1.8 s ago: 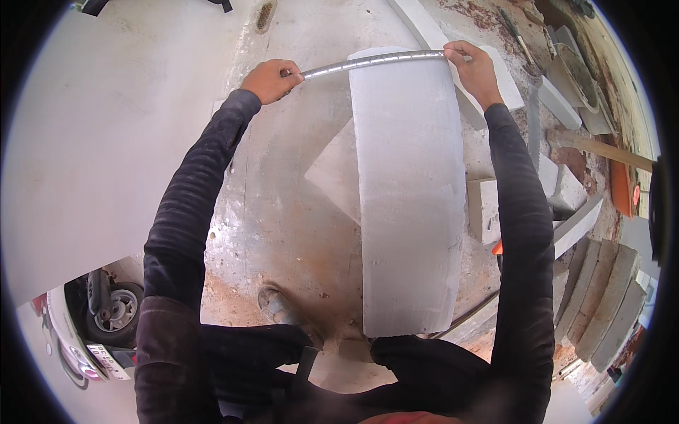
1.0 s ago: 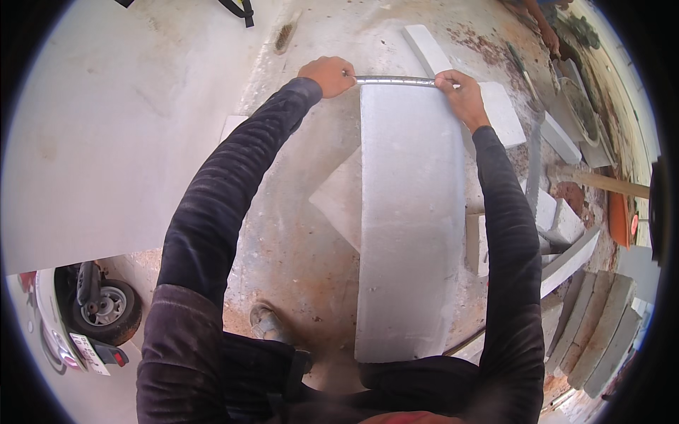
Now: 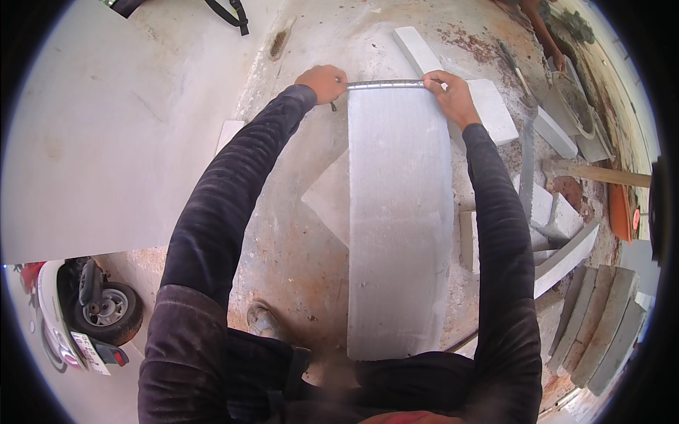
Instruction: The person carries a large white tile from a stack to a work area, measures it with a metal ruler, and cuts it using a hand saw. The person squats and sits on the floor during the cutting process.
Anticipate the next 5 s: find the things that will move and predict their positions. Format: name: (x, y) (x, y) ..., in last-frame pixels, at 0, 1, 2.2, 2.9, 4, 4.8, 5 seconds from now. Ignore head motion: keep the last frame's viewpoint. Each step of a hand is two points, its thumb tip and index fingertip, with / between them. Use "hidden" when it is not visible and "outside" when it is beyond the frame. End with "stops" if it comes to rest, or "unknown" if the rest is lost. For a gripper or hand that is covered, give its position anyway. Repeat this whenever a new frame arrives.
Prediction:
metal tape measure: (384, 84) (383, 84) (384, 83) (383, 87) (389, 173) (388, 270) (384, 285)
left hand: (345, 88)/(343, 88) (346, 88)/(343, 86) (343, 84)/(345, 85) (345, 88)/(344, 88) (346, 172)/(346, 170) (346, 267)/(346, 263) (345, 281)/(344, 276)
right hand: (428, 82)/(427, 78) (426, 82)/(424, 79) (427, 80)/(423, 77) (429, 83)/(423, 83) (439, 168)/(431, 169) (435, 268)/(431, 265) (431, 285)/(428, 282)

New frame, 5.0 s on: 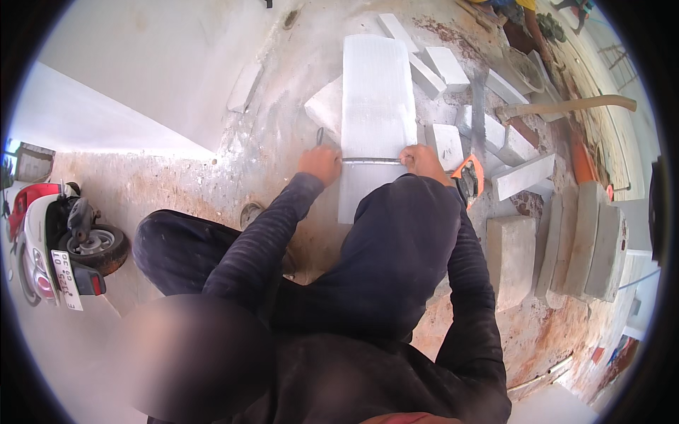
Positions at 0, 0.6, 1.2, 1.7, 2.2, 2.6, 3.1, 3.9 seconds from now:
metal tape measure: (369, 161) (376, 179) (382, 197) (389, 197) (399, 233) (413, 207) (437, 150) (518, 253)
left hand: (338, 158)/(337, 159) (318, 214)/(315, 210) (306, 218)/(301, 213) (301, 225)/(295, 218) (306, 227)/(299, 218) (332, 206)/(326, 198) (433, 125)/(414, 131) (362, 129)/(333, 120)
right hand: (407, 159)/(405, 159) (405, 240)/(404, 239) (410, 198)/(404, 197) (409, 195)/(404, 193) (407, 235)/(405, 234) (421, 208)/(420, 205) (425, 155)/(430, 141) (516, 250)/(531, 252)

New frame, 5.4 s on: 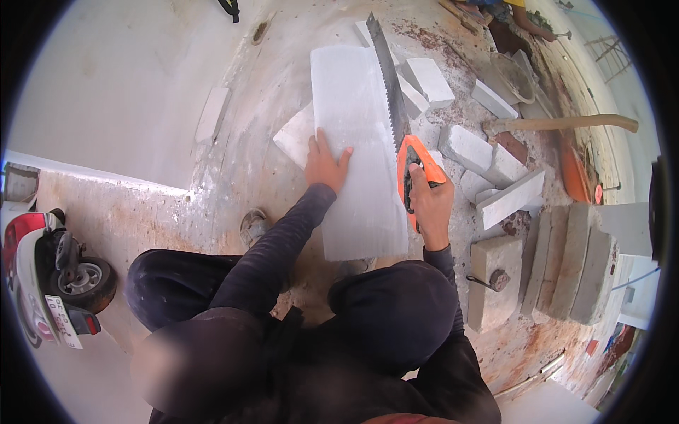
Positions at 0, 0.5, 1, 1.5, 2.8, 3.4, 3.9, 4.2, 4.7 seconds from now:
hand saw with orange handle: (400, 122) (386, 115) (386, 115) (388, 98) (390, 65) (386, 83) (381, 103) (387, 75) (386, 93)
left hand: (349, 149)/(317, 130) (351, 149)/(318, 129) (350, 149)/(319, 129) (360, 156)/(342, 130) (361, 158)/(345, 131) (353, 159)/(337, 133) (351, 159)/(335, 134) (360, 156)/(343, 130) (359, 157)/(343, 132)
right hand: (417, 170)/(416, 179) (397, 155)/(398, 166) (392, 158)/(395, 164) (396, 133)/(404, 140) (390, 94)/(396, 97) (385, 114)/(393, 119) (391, 136)/(395, 138) (390, 103)/(395, 109) (393, 125)/(397, 126)

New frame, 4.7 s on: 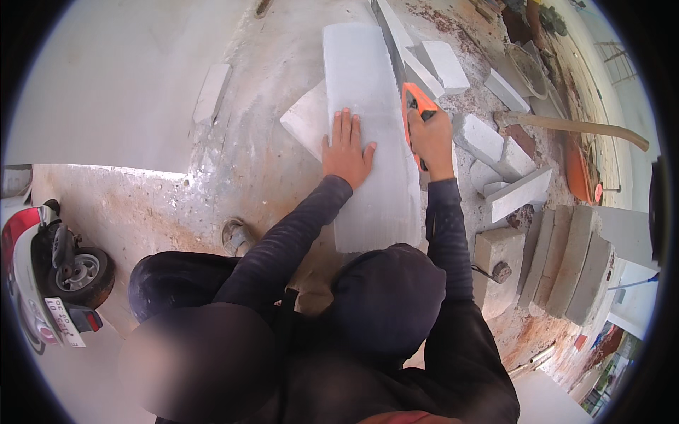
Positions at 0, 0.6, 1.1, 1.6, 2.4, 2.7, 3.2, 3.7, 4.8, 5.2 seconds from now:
hand saw with orange handle: (401, 79) (392, 64) (422, 55) (426, 23) (416, 14) (423, 15) (411, 18) (413, 32) (416, 20) (421, 21)
left hand: (370, 144)/(354, 117) (369, 147)/(354, 120) (359, 153)/(338, 140) outside outside outside outside outside outside outside
right hand: (411, 115)/(414, 117) (409, 85)/(412, 98) (431, 109)/(439, 124) (439, 56)/(444, 78) (438, 44)/(440, 60) (446, 46)/(448, 58) (439, 51)/(442, 67) (463, 66)/(459, 82) (439, 53)/(447, 71) (442, 62)/(444, 77)

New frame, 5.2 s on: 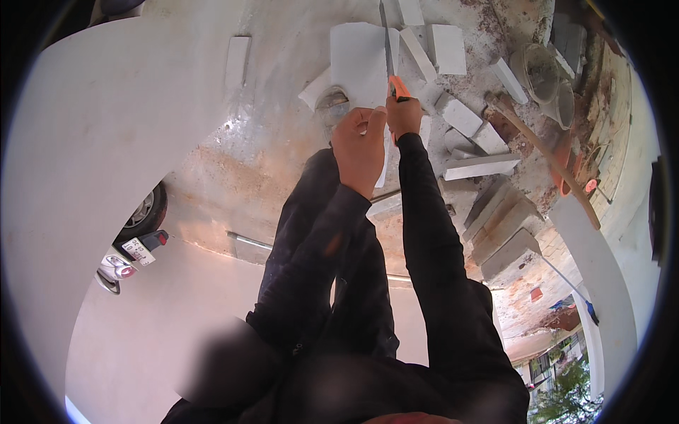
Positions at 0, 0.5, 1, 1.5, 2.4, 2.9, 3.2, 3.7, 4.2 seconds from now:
hand saw with orange handle: (390, 64) (376, 75) (360, 104) (368, 134) (364, 104) (386, 77) (365, 108) (379, 79) (383, 75)
left hand: (372, 113)/(374, 123) (377, 124)/(377, 131) (367, 116)/(367, 125) (357, 113)/(356, 122) (356, 110)/(357, 119) (375, 105)/(374, 116) (357, 99)/(357, 110) (375, 83)/(372, 94) (381, 127)/(380, 134)
right hand: (389, 118)/(391, 123) (384, 126)/(385, 132) (377, 167)/(377, 158) (375, 195)/(373, 188) (378, 167)/(379, 166) (386, 134)/(386, 137) (377, 178)/(377, 180) (383, 141)/(382, 144) (383, 125)/(384, 128)

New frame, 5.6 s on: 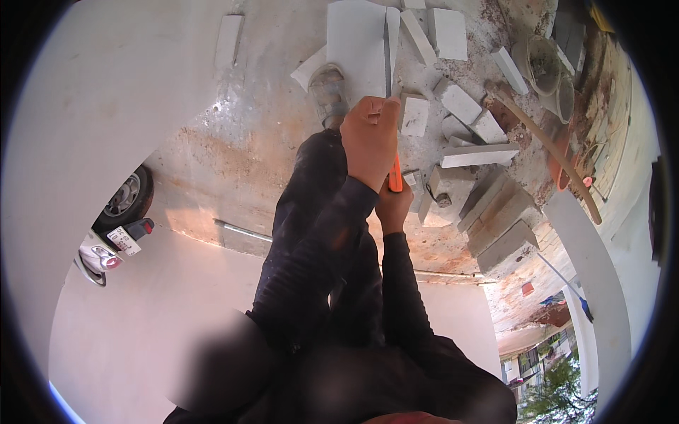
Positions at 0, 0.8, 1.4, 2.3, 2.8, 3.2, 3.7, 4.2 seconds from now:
hand saw with orange handle: (389, 93) (416, 66) (391, 131) (397, 90) (414, 79) (404, 91) (414, 82) (413, 76)
left hand: (391, 101)/(388, 110) (409, 109)/(408, 119) (388, 114)/(386, 122) (395, 104)/(394, 114) (413, 111)/(410, 121) (403, 112)/(400, 121) (409, 118)/(406, 131) (411, 116)/(408, 127)
right hand: (379, 169)/(386, 169) (408, 118)/(409, 123) (387, 196)/(388, 190) (391, 157)/(391, 158) (410, 128)/(411, 129) (400, 154)/(399, 153) (409, 132)/(410, 135) (410, 120)/(409, 125)

